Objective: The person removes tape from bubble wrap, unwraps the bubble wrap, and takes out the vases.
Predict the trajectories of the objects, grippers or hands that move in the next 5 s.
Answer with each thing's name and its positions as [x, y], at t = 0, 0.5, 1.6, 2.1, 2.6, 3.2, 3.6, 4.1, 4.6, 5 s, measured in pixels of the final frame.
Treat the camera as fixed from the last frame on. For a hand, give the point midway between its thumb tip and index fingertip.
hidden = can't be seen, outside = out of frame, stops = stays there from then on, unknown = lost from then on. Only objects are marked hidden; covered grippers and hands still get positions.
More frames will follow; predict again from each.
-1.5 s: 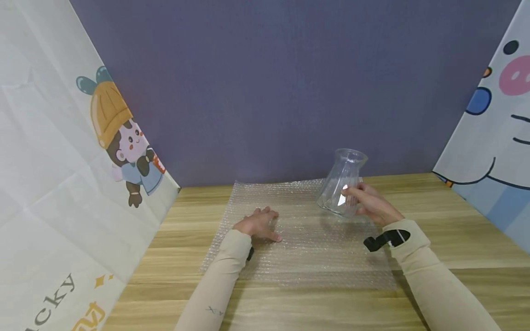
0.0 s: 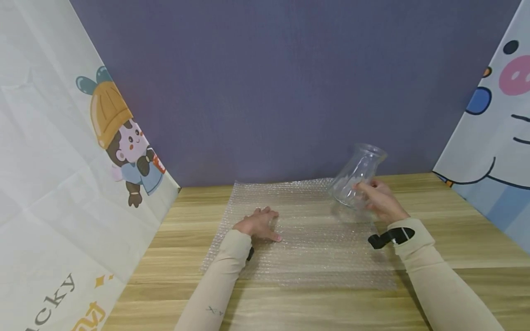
clear glass vase: [358, 177] [362, 176] [371, 175] [376, 175] [381, 175] [386, 176] [389, 177] stops
right hand: [361, 186] [367, 183] [375, 182] [380, 183] [384, 183] [390, 183] [393, 184] [397, 187] stops

